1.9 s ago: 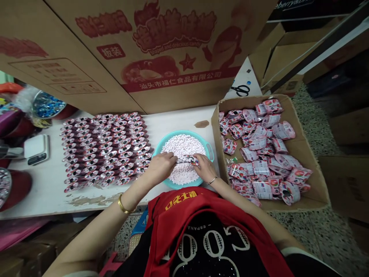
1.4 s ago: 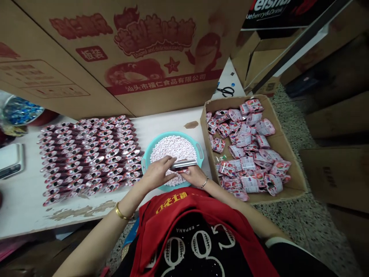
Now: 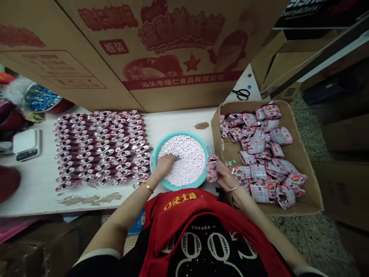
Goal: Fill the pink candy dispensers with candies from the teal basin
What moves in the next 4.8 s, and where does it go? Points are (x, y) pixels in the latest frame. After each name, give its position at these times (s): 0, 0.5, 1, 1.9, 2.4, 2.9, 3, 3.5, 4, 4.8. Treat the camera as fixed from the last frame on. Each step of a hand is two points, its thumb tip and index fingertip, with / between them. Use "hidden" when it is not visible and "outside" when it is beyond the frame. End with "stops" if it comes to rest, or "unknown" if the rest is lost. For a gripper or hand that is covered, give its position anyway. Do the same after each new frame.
metal candy scoop: (176, 158) (185, 162) (187, 160) (184, 159) (185, 160) (193, 157) (185, 140) (153, 111) (170, 163) (180, 159)
pink candy dispenser: (212, 168) (205, 164) (193, 161) (206, 155) (191, 161) (190, 161) (177, 143) (153, 115) stops
pink candy dispenser: hidden hidden hidden hidden hidden hidden hidden (235, 170) (238, 162) (198, 159)
left hand: (175, 161)/(177, 159) (180, 162)/(181, 158) (177, 162)/(179, 165) (178, 163)/(178, 159) (175, 163)/(176, 165) (185, 159)/(186, 152) (177, 143)/(178, 138) (153, 113)/(149, 110) (167, 163)/(168, 163) (172, 163)/(175, 159)
right hand: (217, 163)/(209, 160) (202, 170)/(205, 161) (193, 165)/(193, 157) (204, 159)/(207, 153) (194, 164)/(192, 157) (192, 162)/(192, 151) (206, 156)/(209, 145) (233, 176)/(237, 166) (240, 157)/(239, 149) (202, 158)/(204, 158)

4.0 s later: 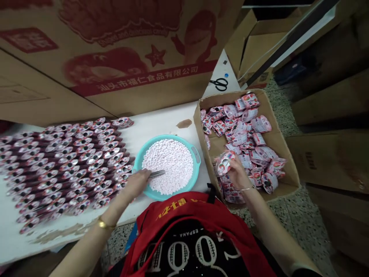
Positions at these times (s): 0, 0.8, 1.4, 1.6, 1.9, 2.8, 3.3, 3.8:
metal candy scoop: (156, 174) (164, 171) (165, 168) (155, 161) (170, 162) (161, 164) (167, 167) (165, 174)
pink candy dispenser: (224, 163) (184, 168) (182, 167) (181, 169) (181, 176) (179, 169) (181, 173) (175, 171)
left hand: (152, 175)/(153, 174) (155, 178)/(158, 172) (156, 174)/(157, 172) (149, 165)/(151, 163) (170, 164)/(172, 161) (152, 171)/(153, 170) (167, 169)/(168, 166) (155, 179)/(157, 181)
right hand: (226, 159)/(224, 149) (187, 165)/(191, 163) (184, 166)/(188, 161) (186, 166)/(188, 163) (184, 172)/(187, 168) (182, 168)/(186, 163) (185, 170)/(188, 166) (177, 170)/(181, 164)

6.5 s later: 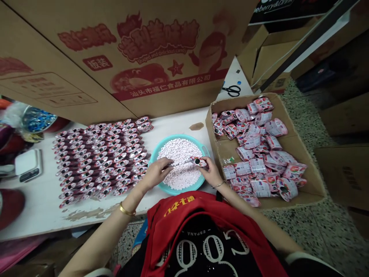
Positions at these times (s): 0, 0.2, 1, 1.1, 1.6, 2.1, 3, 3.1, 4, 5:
metal candy scoop: (181, 164) (180, 164) (183, 160) (185, 161) (179, 161) (188, 159) (152, 127) (163, 140) (178, 160) (182, 158)
pink candy dispenser: (199, 162) (191, 163) (200, 159) (202, 158) (191, 161) (191, 165) (146, 129) stops
pink candy dispenser: hidden hidden hidden hidden hidden hidden (217, 131) (216, 133) (196, 159) (199, 153)
left hand: (173, 167)/(174, 163) (174, 168)/(175, 167) (182, 162)/(185, 160) (181, 164)/(184, 160) (173, 166)/(174, 165) (180, 167)/(182, 157) (151, 134)/(149, 130) (156, 144)/(157, 140) (170, 165)/(172, 161) (181, 162)/(185, 159)
right hand: (198, 167)/(200, 160) (194, 168)/(192, 161) (200, 163)/(201, 157) (201, 163)/(203, 156) (195, 165)/(192, 157) (191, 167)/(187, 159) (215, 135)/(218, 134) unknown

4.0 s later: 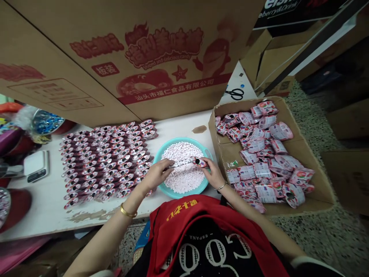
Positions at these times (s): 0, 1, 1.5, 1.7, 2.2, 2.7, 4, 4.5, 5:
metal candy scoop: (182, 163) (185, 161) (181, 164) (182, 165) (187, 162) (164, 131) (185, 173) (180, 165) (186, 167)
pink candy dispenser: (200, 162) (203, 158) (198, 159) (193, 164) (193, 167) (161, 135) (154, 136) stops
pink candy dispenser: hidden hidden hidden hidden hidden (236, 122) (206, 194) (201, 164) (194, 167)
left hand: (173, 169)/(176, 164) (184, 165)/(188, 162) (172, 169)/(175, 164) (174, 168)/(177, 167) (182, 171)/(183, 160) (164, 137)/(161, 133) (183, 176)/(188, 171) (171, 172)/(174, 165) (178, 171)/(181, 173)
right hand: (201, 167)/(201, 159) (203, 164)/(205, 157) (201, 165)/(201, 156) (199, 169)/(195, 160) (195, 171)/(192, 162) (231, 121)/(238, 118) (207, 200)/(202, 190) (202, 169)/(203, 165) (199, 172)/(195, 167)

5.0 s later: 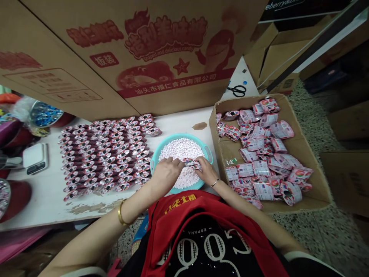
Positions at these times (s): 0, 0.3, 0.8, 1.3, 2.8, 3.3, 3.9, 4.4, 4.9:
metal candy scoop: (185, 163) (171, 166) (188, 162) (182, 162) (163, 144) (186, 164) (183, 165) (174, 152) (190, 161)
pink candy dispenser: (193, 164) (201, 159) (207, 156) (191, 161) (152, 136) stops
pink candy dispenser: hidden hidden hidden hidden (240, 134) (207, 171) (193, 163) (197, 160) (204, 164)
left hand: (176, 166)/(180, 168) (165, 167)/(169, 167) (182, 167)/(184, 162) (174, 164)/(178, 163) (155, 150)/(157, 147) (188, 166)/(187, 163) (178, 169)/(178, 168) (166, 157)/(168, 156) (185, 165)/(187, 161)
right hand: (197, 168)/(194, 163) (200, 163)/(202, 157) (203, 159)/(207, 154) (197, 166)/(193, 158) (238, 131)/(243, 129) (214, 164)/(212, 167) (200, 159)/(200, 161) (203, 157)/(203, 158) (211, 160)/(210, 162)

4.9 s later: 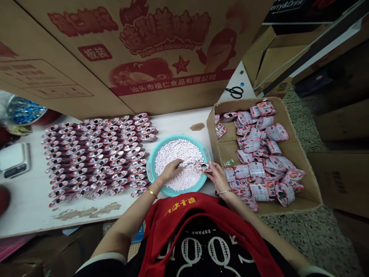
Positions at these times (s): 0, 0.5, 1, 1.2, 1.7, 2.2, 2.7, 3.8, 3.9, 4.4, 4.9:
metal candy scoop: (188, 163) (183, 166) (193, 159) (200, 157) (153, 139) (165, 150) (183, 170) (167, 166) (172, 169) (184, 165) (186, 164)
pink candy dispenser: (203, 167) (191, 165) (191, 167) (191, 161) (149, 143) stops
pink candy dispenser: (220, 130) (220, 130) (220, 130) (220, 130) (218, 125) (228, 138) (208, 161) (198, 159) (200, 158) (204, 157) (190, 163)
left hand: (183, 167)/(184, 162) (176, 169)/(178, 169) (185, 172)/(186, 157) (189, 163)/(191, 156) (151, 144)/(149, 139) (160, 156)/(161, 151) (183, 172)/(185, 167) (160, 165)/(163, 166) (166, 170)/(169, 170) (178, 171)/(179, 166) (177, 168)/(179, 170)
right hand: (210, 163)/(209, 165) (197, 162)/(198, 161) (195, 162)/(193, 162) (197, 155)/(195, 150) (214, 131)/(224, 117) (225, 140)/(232, 136) (208, 163)/(212, 157) (198, 163)/(200, 157) (199, 162)/(202, 156) (202, 160)/(205, 155) (193, 167)/(191, 161)

